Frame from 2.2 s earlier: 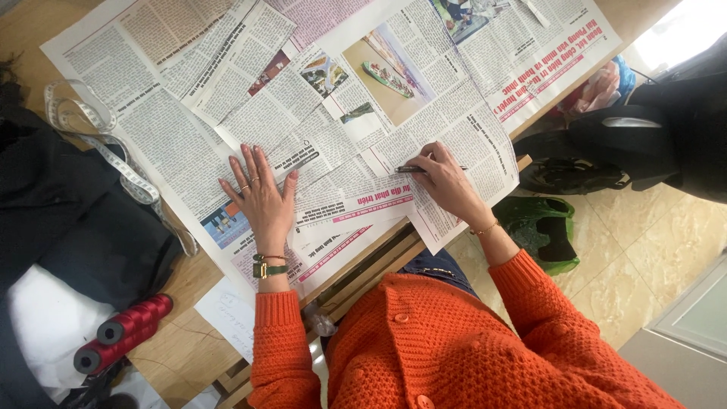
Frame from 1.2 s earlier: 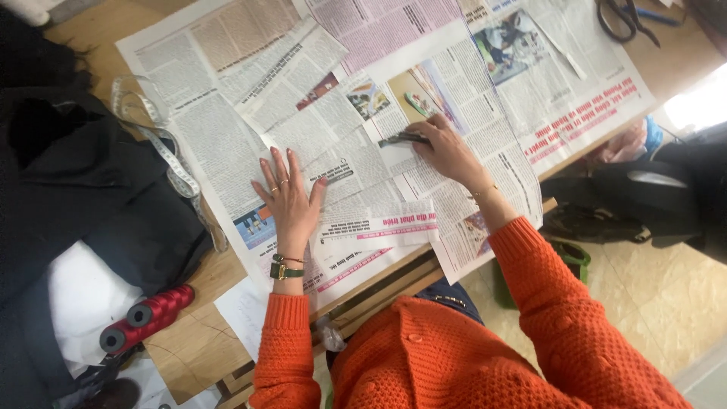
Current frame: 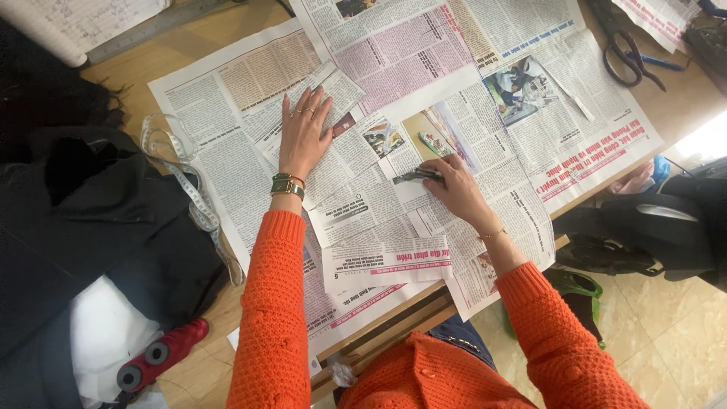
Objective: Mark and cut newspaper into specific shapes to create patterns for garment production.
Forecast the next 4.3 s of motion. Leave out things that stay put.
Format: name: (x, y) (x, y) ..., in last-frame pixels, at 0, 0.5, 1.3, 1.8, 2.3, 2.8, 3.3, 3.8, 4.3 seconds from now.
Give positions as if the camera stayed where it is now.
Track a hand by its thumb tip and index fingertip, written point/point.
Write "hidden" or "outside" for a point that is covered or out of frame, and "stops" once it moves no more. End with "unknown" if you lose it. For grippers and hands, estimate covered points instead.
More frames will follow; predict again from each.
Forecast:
black marker pen: (417, 175) (417, 175) (530, 219) (647, 230) (640, 163) (649, 34) (643, 50) (636, 66) (630, 83)
folded newspaper sheet with red photo: (659, 16) (659, 16) (659, 16) (659, 16) (659, 16) (659, 16) outside outside (503, 88)
left hand: (332, 129)/(332, 100) (335, 129)/(332, 103) (486, 289)/(466, 247) (595, 321)/(580, 280) (607, 285)/(588, 250) (578, 257)/(567, 224) (623, 217)/(599, 194) (666, 181)/(631, 160) (525, 197)/(523, 166)
right hand: (425, 183)/(422, 164) (426, 185)/(424, 166) (523, 227)/(526, 205) (648, 238)/(643, 221) (636, 173)/(631, 153) (639, 45)/(640, 28) outside outside (625, 70)/(610, 72)

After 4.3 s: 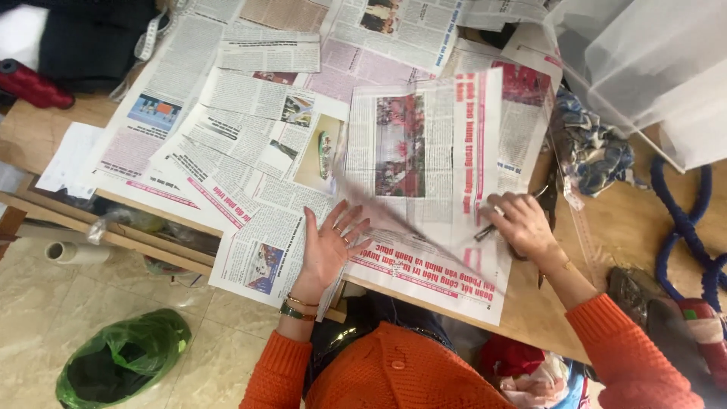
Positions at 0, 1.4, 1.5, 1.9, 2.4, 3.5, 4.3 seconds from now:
black marker pen: (487, 231) (585, 193) stops
large black tailor's scissors: (549, 199) (549, 199) (547, 205) (552, 206) (461, 336) (436, 339) (434, 322)
folded newspaper sheet with red photo: (423, 165) (403, 154) (400, 153) (399, 155) (408, 170) (418, 191) (421, 198)
left hand: (303, 208)/(343, 202) (355, 242)/(326, 225) (356, 253)/(323, 230) (368, 265)/(367, 245) (387, 279)/(390, 258) (391, 305)/(399, 286) (394, 315)/(403, 294)
right hand: (490, 216)/(484, 211) (554, 214)/(572, 205) (530, 235)/(552, 222) (537, 249)/(560, 239) (473, 374)/(461, 347) (437, 357)/(427, 327) (431, 332)/(418, 340)

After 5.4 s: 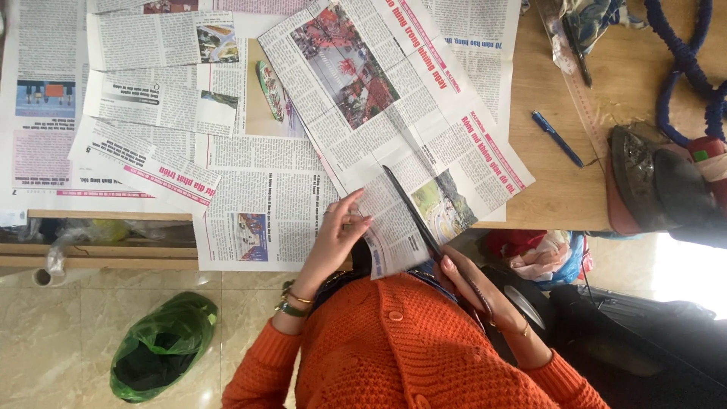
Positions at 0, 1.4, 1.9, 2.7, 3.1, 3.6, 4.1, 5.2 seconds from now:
large black tailor's scissors: (434, 247) (430, 243) (424, 234) (396, 216) (379, 206) (361, 189) (348, 171) (329, 133)
folded newspaper sheet with red photo: (394, 131) (397, 139) (392, 138) (376, 141) (366, 136) (365, 135) (373, 138) (369, 134)
left hand: (370, 222)/(362, 193) (375, 203)/(371, 179) (374, 206)/(371, 183) (359, 219)/(357, 195) (354, 219)/(349, 194) (356, 225)/(351, 200) stops
right hand: (440, 251)/(427, 269) (437, 252)/(422, 266) (430, 247)/(415, 258) (401, 226)/(388, 229) (387, 218)/(379, 234) (365, 194)/(366, 200) (348, 175)/(356, 194) (329, 140)/(340, 153)

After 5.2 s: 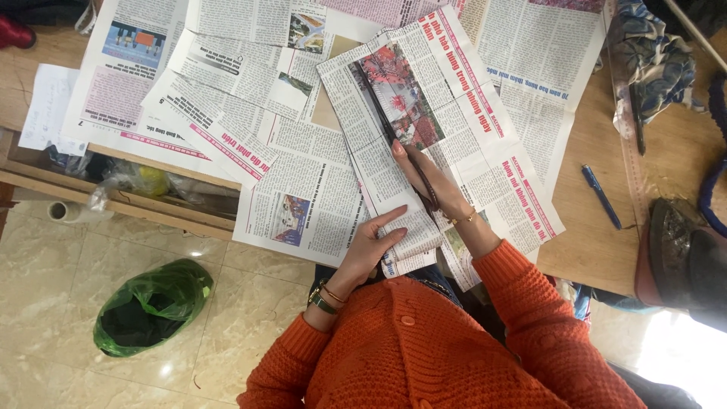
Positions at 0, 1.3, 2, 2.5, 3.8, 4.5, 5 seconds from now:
large black tailor's scissors: (393, 139) (389, 129) (497, 149) (536, 145) (527, 321) (499, 296) (489, 290)
folded newspaper sheet with red photo: (437, 148) (440, 147) (445, 148) (448, 151) (468, 115) (466, 129) (468, 125)
left hand: (407, 230)/(406, 206) (400, 228)/(398, 204) (403, 210)/(397, 187) (416, 203)/(409, 180) (447, 239)/(471, 219) (448, 245)/(474, 242) (459, 250)/(473, 242)
right hand: (395, 144)/(396, 160) (385, 132)/(391, 153) (490, 168)/(498, 154) (521, 164)/(536, 156) (542, 340)/(502, 322) (506, 313)/(479, 294) (490, 307)/(473, 290)

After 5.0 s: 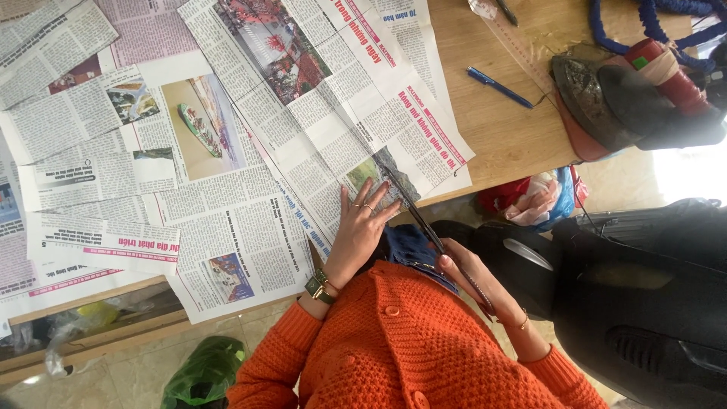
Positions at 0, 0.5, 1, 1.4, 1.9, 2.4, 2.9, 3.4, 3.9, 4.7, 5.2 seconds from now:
large black tailor's scissors: (436, 241) (434, 242) (420, 217) (415, 214) (405, 197) (388, 175) (386, 177) (415, 224) (400, 197) (383, 163) (370, 133)
folded newspaper sheet with red photo: (329, 102) (332, 109) (334, 107) (332, 108) (331, 106) (330, 106) (335, 108) (382, 144) (381, 138) stops
left hand: (391, 220)/(401, 205) (351, 111)/(342, 80) (347, 107)/(340, 78) (344, 108)/(335, 76) (340, 107)/(327, 77) (332, 102)/(322, 76) (332, 103)/(323, 76) (341, 79)/(326, 45) (335, 78)/(331, 49) (331, 78)/(327, 46) (323, 76)/(320, 44)
right hand: (439, 259)/(426, 246) (440, 259)/(425, 252) (421, 227)/(416, 241) (416, 227)/(412, 240) (401, 207)/(402, 211) (386, 185)/(389, 191) (381, 189)/(384, 191) (416, 243)/(415, 246) (397, 208)/(395, 217) (380, 176)/(380, 187) (365, 143)/(370, 153)

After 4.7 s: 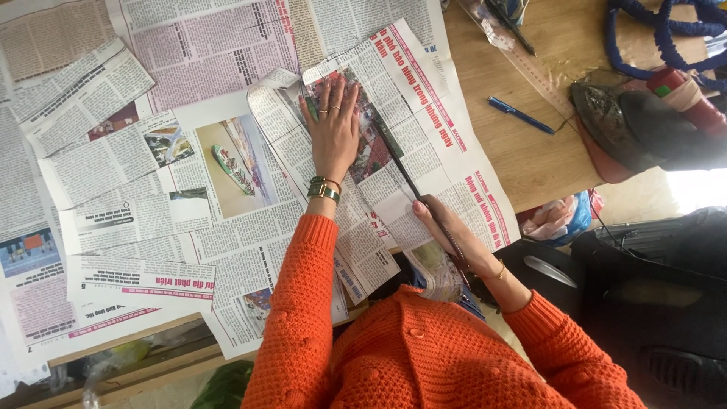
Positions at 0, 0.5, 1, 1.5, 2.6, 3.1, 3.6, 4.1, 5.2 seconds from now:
large black tailor's scissors: (416, 194) (400, 165) (392, 149) (387, 139) (381, 126) (381, 125) (379, 123) (430, 129) (427, 81)
folded newspaper sheet with red photo: (407, 165) (407, 165) (408, 164) (408, 162) (410, 155) (409, 155) (410, 153) (406, 154) (421, 154)
left hand: (359, 112)/(355, 82) (352, 110)/(349, 81) (348, 111)/(343, 80) (347, 112)/(342, 82) (345, 109)/(343, 82) (346, 109)/(343, 81) (346, 109)/(342, 81) (348, 109)/(345, 83) (382, 166)/(344, 148)
right hand: (415, 208)/(411, 217) (398, 175)/(399, 182) (389, 159)/(390, 169) (380, 143)/(384, 158) (371, 128)/(379, 148) (372, 128)/(381, 145) (366, 124)/(374, 140) (418, 147)/(433, 141) (421, 112)/(439, 90)

